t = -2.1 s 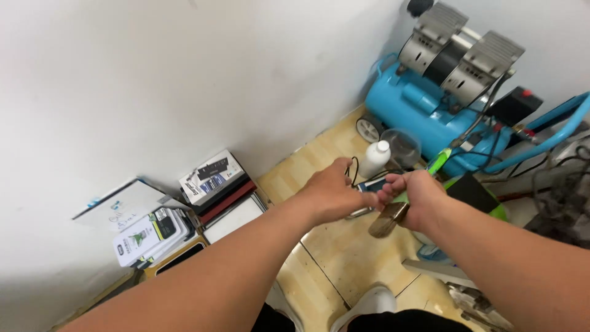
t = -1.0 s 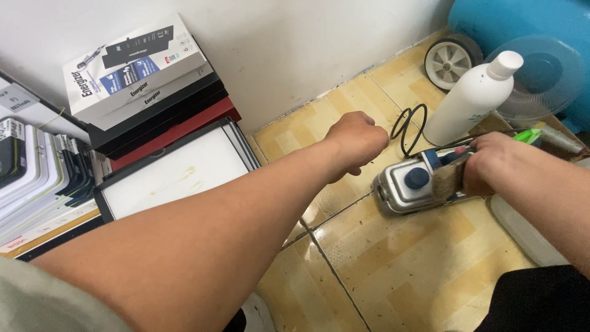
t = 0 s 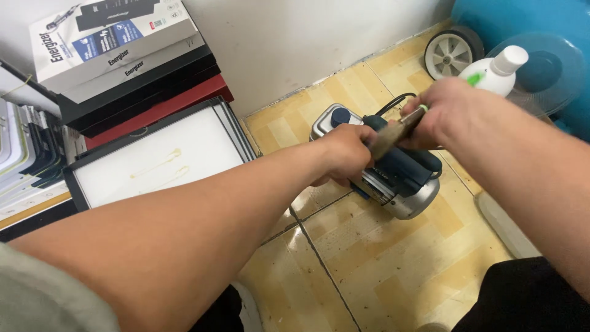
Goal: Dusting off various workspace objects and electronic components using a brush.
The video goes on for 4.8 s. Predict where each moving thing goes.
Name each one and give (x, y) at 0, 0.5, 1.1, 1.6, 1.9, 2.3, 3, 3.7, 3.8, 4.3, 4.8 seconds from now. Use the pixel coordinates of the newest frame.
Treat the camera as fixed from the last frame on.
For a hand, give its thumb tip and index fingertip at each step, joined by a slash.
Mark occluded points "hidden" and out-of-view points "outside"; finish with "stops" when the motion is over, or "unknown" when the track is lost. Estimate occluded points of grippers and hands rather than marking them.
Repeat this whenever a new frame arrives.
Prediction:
green-handled paintbrush: (422, 111) (397, 137) (299, 115) (329, 115) (381, 137) (433, 169) (459, 142) (487, 68) (474, 51) (527, 25) (422, 103)
blue and silver vacuum pump: (383, 164) (360, 170) (268, 141) (272, 137) (280, 144) (292, 171) stops
black power cord: (396, 101) (396, 101) (396, 101) (396, 101) (372, 159) (395, 148) (403, 140) (406, 119) (405, 101) (352, 61) (346, 65)
left hand: (364, 155)/(381, 143) (331, 140)/(332, 148) (322, 143)/(308, 149) (317, 125)/(274, 129) (305, 134)/(277, 132) (311, 124)/(263, 108) (379, 139)/(371, 99) (385, 140)/(377, 79) (385, 135)/(379, 84) (350, 62)/(339, 76) (319, 22)/(317, 47)
right hand: (425, 110)/(413, 109) (371, 148)/(389, 146) (275, 124)/(294, 119) (298, 112)/(307, 120) (359, 127)/(365, 131) (417, 164)/(425, 168) (453, 151)/(461, 149) (512, 179)/(511, 168) (558, 250)/(540, 229) (565, 98)/(558, 95) (389, 76)/(377, 77)

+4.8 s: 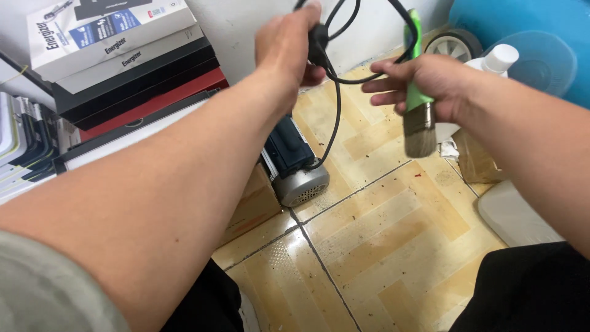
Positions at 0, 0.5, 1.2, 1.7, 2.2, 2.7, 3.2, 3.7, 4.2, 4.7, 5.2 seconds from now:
green-handled paintbrush: (418, 90) (356, 67) (324, 71) (326, 83) (355, 106) (385, 97) (512, 83) (431, 42) (344, 53) (466, 96) (494, 164)
black power cord: (341, 51) (305, 30) (253, 61) (244, 49) (288, 100) (251, 73) stops
white plastic bottle: (484, 72) (484, 72) (484, 72) (484, 72) (484, 72) (484, 72) (454, 100) (393, 86) (305, 47) (308, 62) (308, 62)
small open cardboard box of tools: (481, 159) (481, 159) (481, 159) (481, 159) (481, 159) (481, 159) (481, 159) (481, 159) (481, 159) (481, 159) (474, 139)
left hand: (313, 5)/(312, 33) (287, 31)/(267, 30) (295, 138)/(297, 130) (305, 113)/(278, 80) (290, 78)/(274, 76) (329, 66)/(319, 63) (354, 75)/(356, 75) (328, 101)/(324, 105) (316, 80)/(315, 81) (373, 68)/(372, 70) (373, 85)/(375, 85)
right hand: (384, 64)/(372, 66) (335, 41)/(317, 46) (295, 68)/(281, 55) (294, 61)/(292, 73) (320, 86)/(314, 102) (371, 82)/(372, 93) (479, 61)/(512, 63) (397, 51)/(428, 29) (303, 54)/(324, 37) (436, 85)/(447, 89) (456, 159)/(462, 158)

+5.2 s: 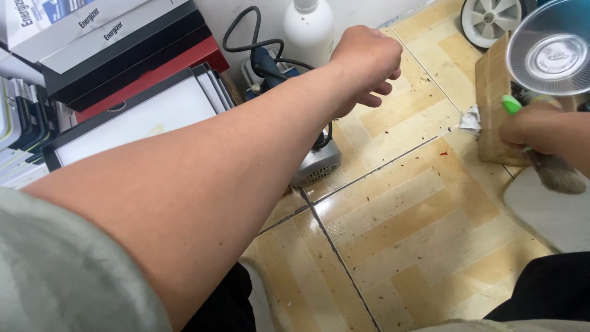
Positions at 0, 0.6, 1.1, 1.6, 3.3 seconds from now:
green-handled paintbrush: (539, 143) (531, 118) (420, 94) (512, 143) hidden
clear ribbed plastic bowl: (551, 51) (551, 51) (390, 36) (381, 19) (402, 78)
small open cardboard box of tools: (516, 115) (489, 121) (492, 116) (491, 107) hidden
left hand: (391, 54)/(395, 54) (393, 53)/(398, 57) (356, 20)/(342, 34) (333, 27)/(319, 34) (338, 88)/(337, 95)
right hand: (492, 137)/(500, 135) (507, 112)/(513, 116) (424, 95)/(408, 97) (466, 126)/(494, 131) unknown

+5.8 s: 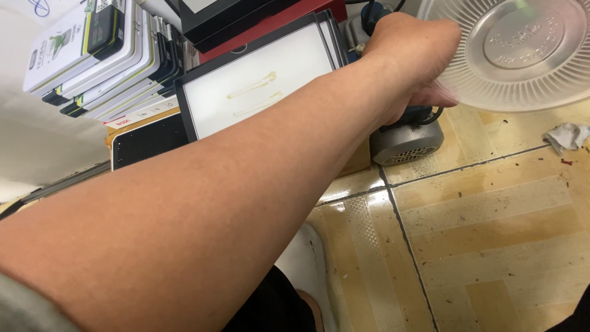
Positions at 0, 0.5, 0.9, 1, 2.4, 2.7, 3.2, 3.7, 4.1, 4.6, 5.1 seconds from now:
clear ribbed plastic bowl: (514, 37) (542, 39) (551, 27) (561, 18) outside outside outside outside outside outside outside
left hand: (445, 36)/(445, 55) (460, 38)/(450, 54) (491, 19)/(465, 19) (510, 7)/(478, 8) (514, 15)/(512, 2) (514, 10)/outside (517, 1)/outside (517, 4)/(488, 6) (528, 3)/(493, 2) (508, 4)/(474, 8) (488, 32)/(495, 27)

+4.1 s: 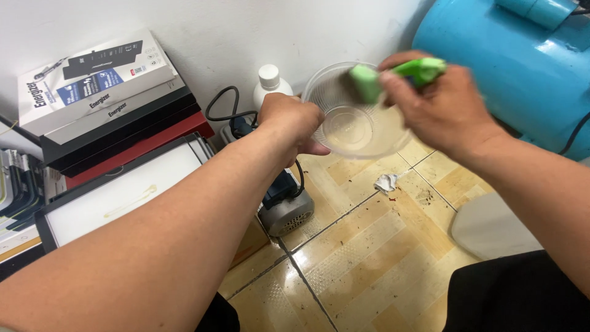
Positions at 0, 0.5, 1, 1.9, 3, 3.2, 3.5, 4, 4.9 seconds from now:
green-handled paintbrush: (387, 78) (438, 58) (459, 36) hidden hidden hidden hidden hidden hidden
clear ribbed plastic bowl: (356, 111) (354, 113) (333, 77) hidden hidden hidden hidden hidden hidden
left hand: (320, 117)/(305, 115) (311, 118)/(297, 119) (308, 132)/(315, 127) unknown
right hand: (379, 87)/(372, 84) (435, 45)/(429, 51) (503, 10)/(483, 39) unknown

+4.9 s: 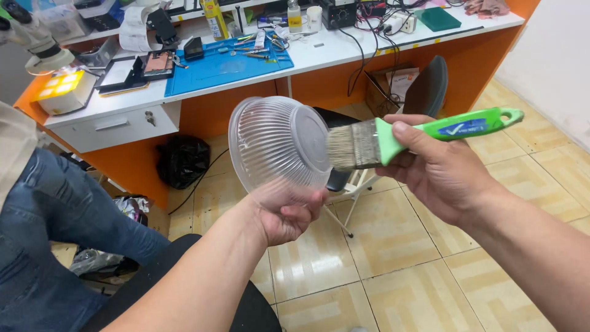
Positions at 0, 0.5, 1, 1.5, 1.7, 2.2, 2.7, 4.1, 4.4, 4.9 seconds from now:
green-handled paintbrush: (415, 134) (346, 50) (239, 43) (153, 64) (136, 67) (122, 76) (199, 37) outside outside hidden
clear ribbed plastic bowl: (279, 150) (253, 117) (207, 130) (133, 185) (106, 200) (73, 212) (73, 212) hidden hidden hidden
left hand: (317, 193)/(318, 189) (281, 140)/(281, 137) (195, 144)/(202, 142) (127, 181)/(134, 187) (103, 194)/(113, 200) (119, 185)/(126, 192) (178, 77)/(196, 91) outside outside unknown
right hand: (397, 122)/(381, 115) (331, 48)/(324, 48) (223, 47)/(225, 53) (141, 72)/(145, 78) (123, 75)/(130, 82) (109, 83)/(117, 90) (185, 43)/(189, 48) outside outside unknown

